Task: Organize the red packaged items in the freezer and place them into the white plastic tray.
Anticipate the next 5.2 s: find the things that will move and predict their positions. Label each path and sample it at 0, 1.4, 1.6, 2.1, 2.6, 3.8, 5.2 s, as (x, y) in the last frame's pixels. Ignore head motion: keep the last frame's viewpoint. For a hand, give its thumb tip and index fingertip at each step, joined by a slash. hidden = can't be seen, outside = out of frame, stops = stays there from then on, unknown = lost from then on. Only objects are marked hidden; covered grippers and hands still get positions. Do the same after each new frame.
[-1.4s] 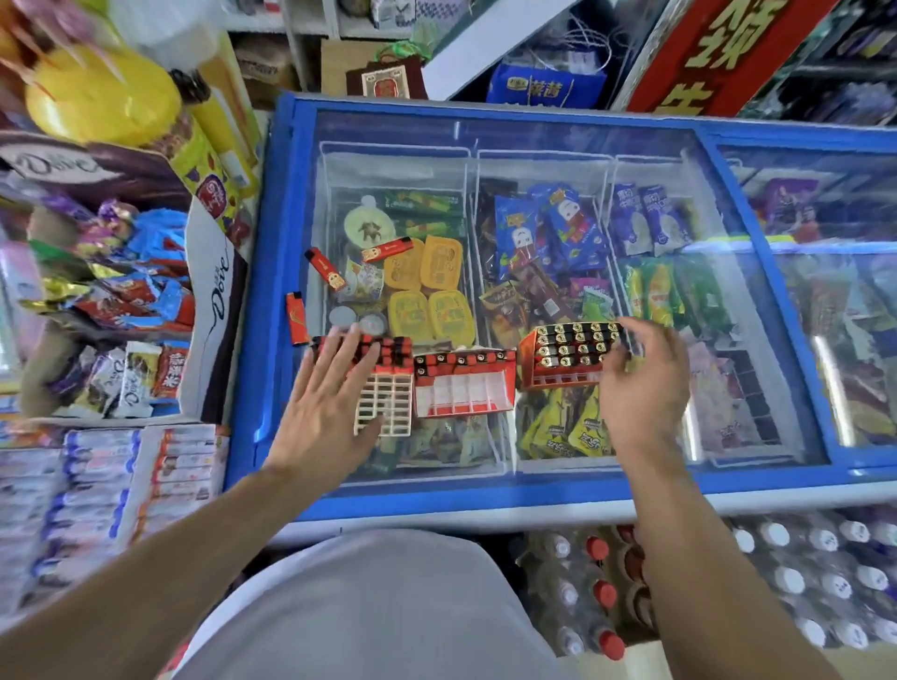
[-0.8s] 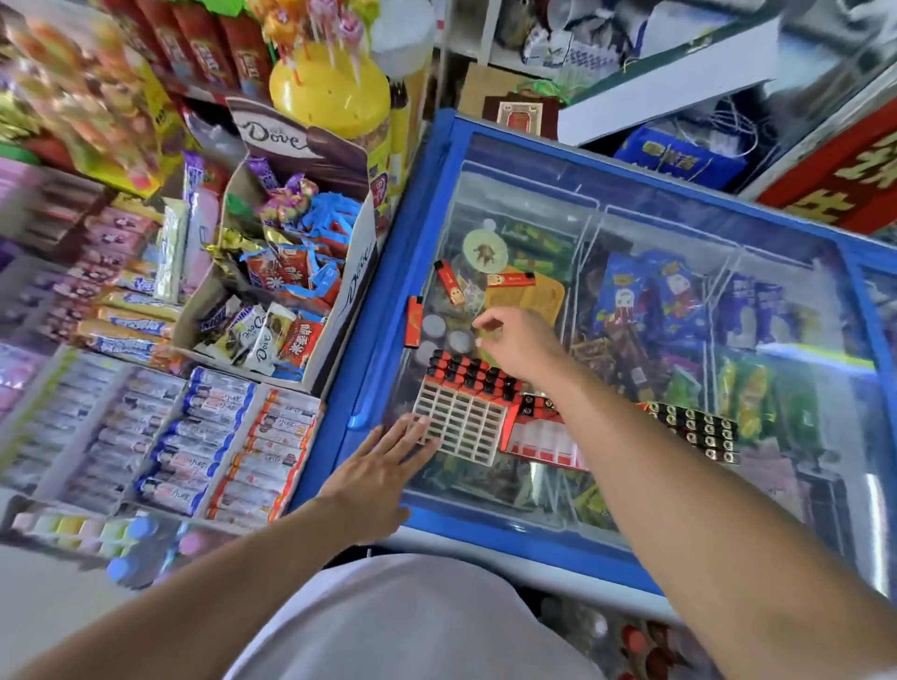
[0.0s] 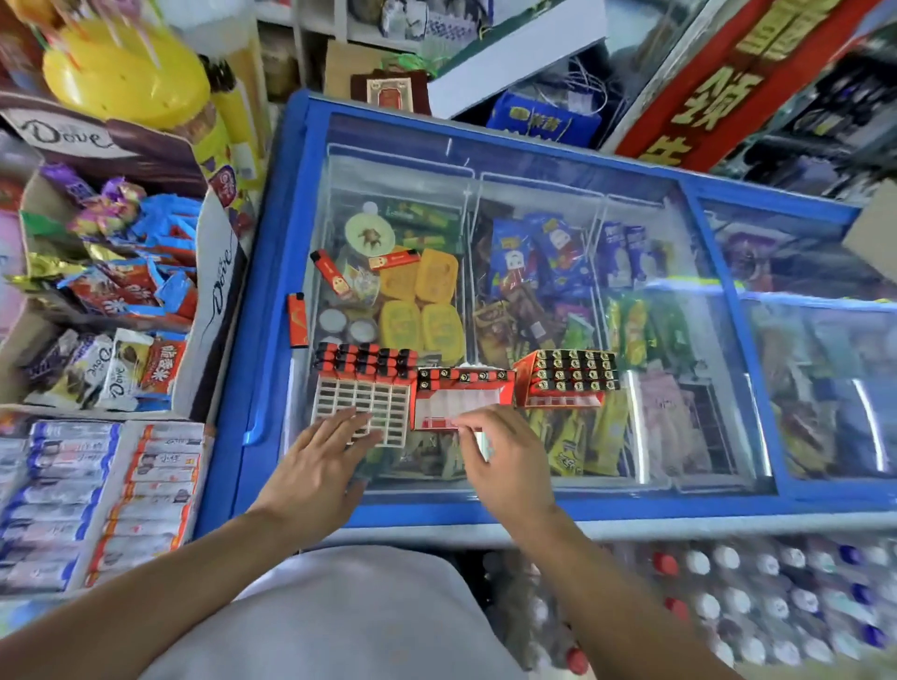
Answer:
red lighter with black top: (297, 320) (297, 320) (297, 320) (297, 320) (297, 320) (293, 318) (296, 412)
red lighter with gold label: (331, 273) (331, 273) (331, 273) (331, 273) (331, 273) (414, 296) (335, 378)
left hand: (352, 495)/(369, 439) (438, 424)/(467, 362) (432, 426)/(464, 362) (428, 427)/(461, 363) (338, 342)/(338, 304) (304, 328)/(288, 308) (296, 401)/(285, 391)
right hand: (466, 427)/(460, 424) (492, 385)/(498, 368) (491, 379)/(495, 367) (489, 381)/(494, 367) (419, 309)/(415, 300) (394, 313)/(414, 261) (333, 393)/(339, 376)

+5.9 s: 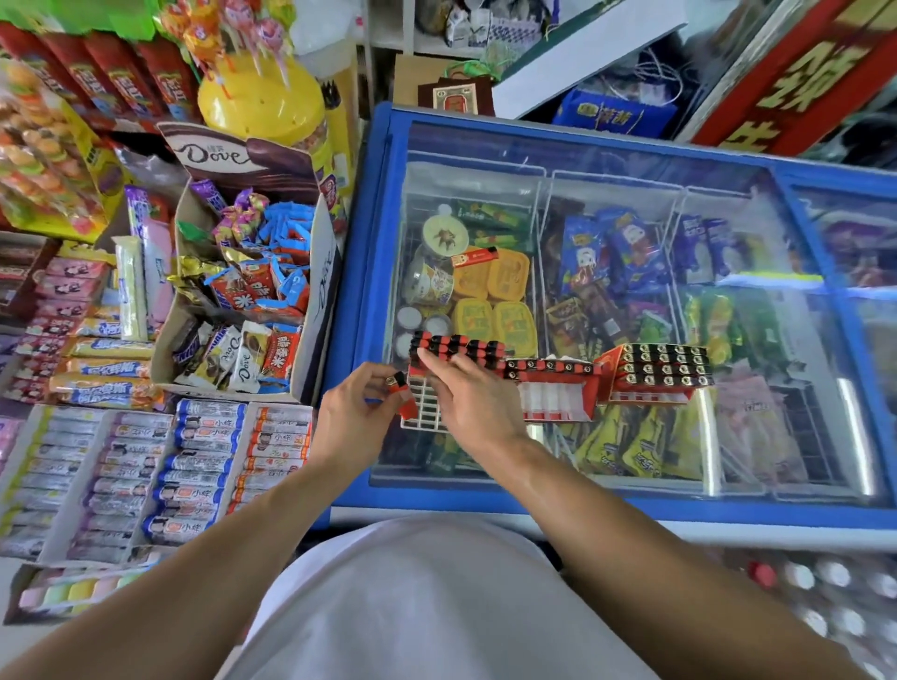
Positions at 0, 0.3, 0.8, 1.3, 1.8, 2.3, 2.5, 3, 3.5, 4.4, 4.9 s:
red lighter with black top: (404, 395) (498, 392) (641, 409) (631, 397) (628, 393) hidden hidden hidden hidden hidden hidden
red lighter with gold label: (474, 257) (474, 257) (474, 257) (474, 257) (474, 257) (474, 257) (474, 257) (472, 254) (484, 271) (428, 366) hidden
left hand: (408, 389)/(400, 379) (506, 395)/(500, 376) (507, 472)/(532, 419) (460, 461)/(469, 412) (448, 476)/(458, 409) (431, 464)/(446, 402) (436, 458)/(451, 398) (441, 453)/(445, 381) (440, 459)/(445, 383) (431, 461)/(441, 390) (433, 464)/(440, 392)
right hand: (435, 381)/(425, 346) (492, 415)/(502, 361) (639, 416)/(642, 401) (636, 403)/(637, 386) (630, 403)/(634, 392) (499, 355)/(496, 348) (481, 302)/(477, 300) (478, 274)/(481, 250) (492, 269)/(492, 260) (434, 364)/(436, 349) (417, 361)/(431, 308)

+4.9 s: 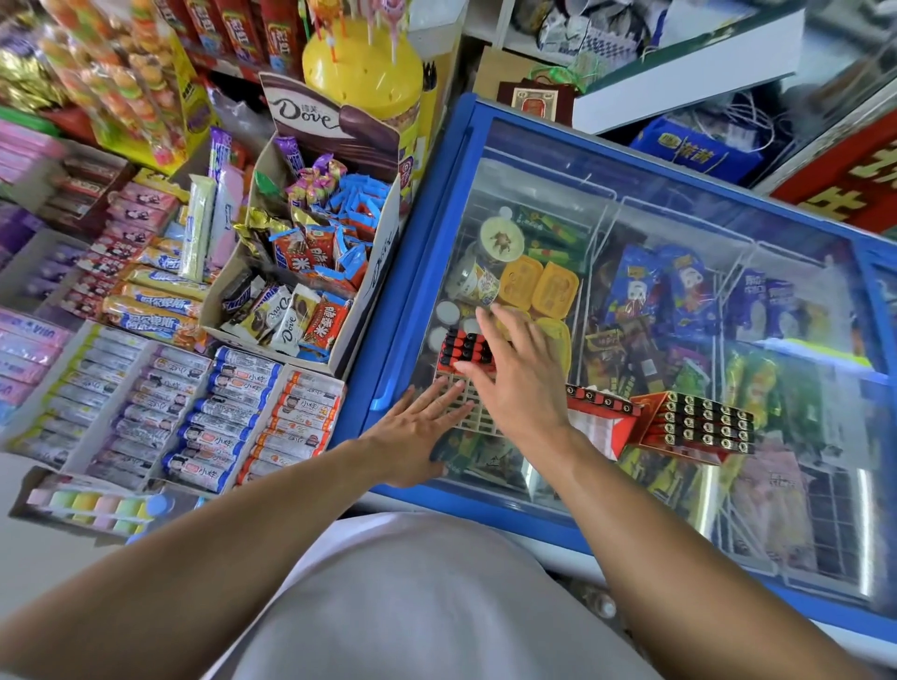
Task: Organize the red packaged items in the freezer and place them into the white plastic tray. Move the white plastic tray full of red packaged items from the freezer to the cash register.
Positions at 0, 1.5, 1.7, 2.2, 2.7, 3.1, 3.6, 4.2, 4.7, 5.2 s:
white plastic grid tray of red lighters: (474, 383) (467, 416) (466, 419) (466, 420) (453, 438) (415, 501) (198, 579) outside outside outside
left hand: (448, 466)/(469, 396) (419, 468)/(446, 428) (422, 470)/(441, 434) (448, 453)/(436, 415) (400, 478)/(405, 443) (346, 589)/(367, 545) outside/(74, 675) outside outside outside
right hand: (459, 362)/(484, 312) (502, 415)/(523, 369) (498, 416)/(525, 372) (489, 455)/(480, 449) (474, 498)/(493, 475) (439, 587)/(455, 544) outside/(207, 635) outside outside outside

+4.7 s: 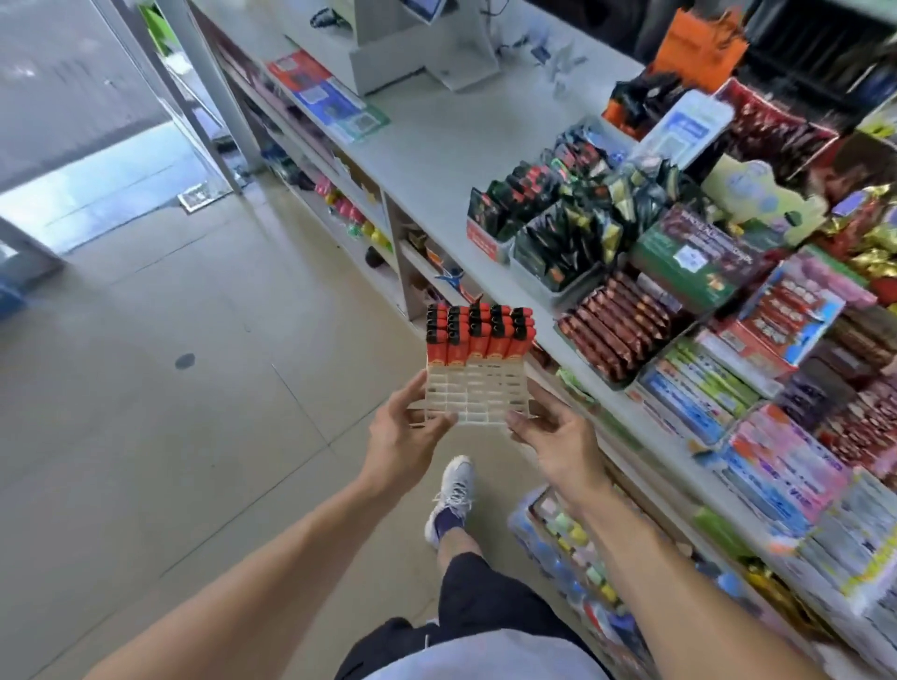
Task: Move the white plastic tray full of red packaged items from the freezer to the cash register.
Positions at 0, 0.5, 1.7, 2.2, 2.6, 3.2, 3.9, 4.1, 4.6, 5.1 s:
white plastic grid tray of red lighters: (476, 366) (450, 153) (538, 103) (557, 98) (575, 97) (581, 95) stops
left hand: (453, 410)/(429, 367) (430, 200)/(418, 172) (510, 131)/(519, 115) (530, 130)/(541, 112) (547, 125)/(557, 106) (556, 123)/(563, 101) (556, 121)/(564, 101) (557, 121)/(566, 100) (533, 120)/(540, 106) (548, 106)/(564, 101)
right hand: (502, 417)/(514, 382) (474, 201)/(484, 178) (532, 138)/(541, 135) (525, 137)/(551, 130) (537, 145)/(566, 126) (541, 139)/(575, 122) (541, 143)/(577, 125) (540, 144)/(577, 127) (546, 106)/(571, 116) (569, 88)/(592, 92)

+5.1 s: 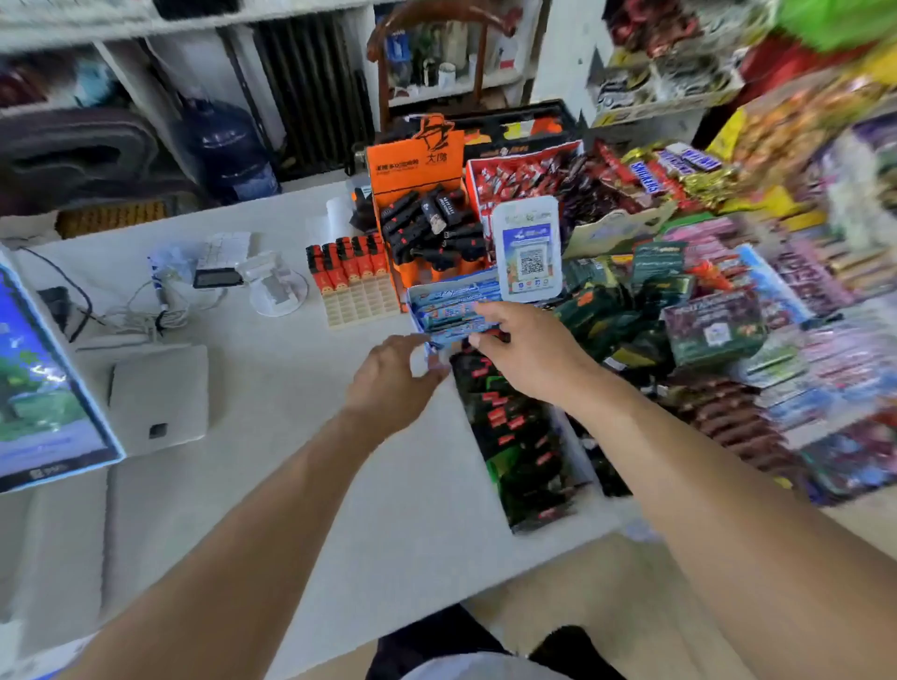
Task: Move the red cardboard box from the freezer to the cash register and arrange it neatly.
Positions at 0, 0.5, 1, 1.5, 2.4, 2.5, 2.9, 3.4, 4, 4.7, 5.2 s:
left hand: (447, 361)/(426, 332) outside/(861, 458) outside outside outside outside outside outside outside outside outside
right hand: (472, 334)/(473, 306) (896, 560)/(886, 512) outside outside outside outside outside outside outside outside outside

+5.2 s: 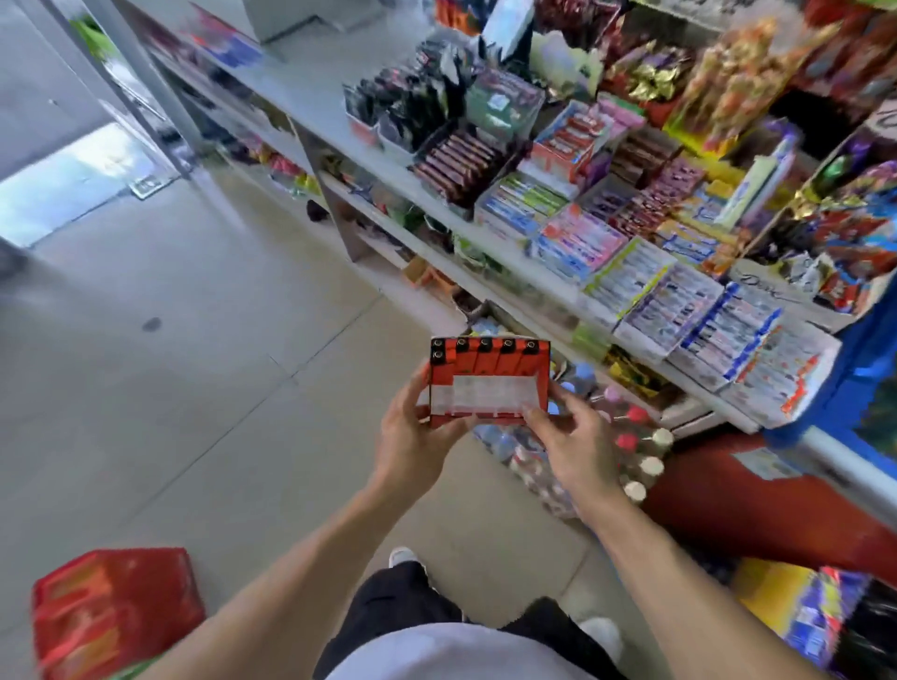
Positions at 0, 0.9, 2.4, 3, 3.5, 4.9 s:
red cardboard lighter box with white insert: (489, 379) (436, 115) outside outside outside outside
left hand: (475, 419)/(442, 365) (421, 136)/(406, 106) outside outside outside outside
right hand: (523, 405)/(529, 383) (460, 144)/(484, 144) outside outside outside outside

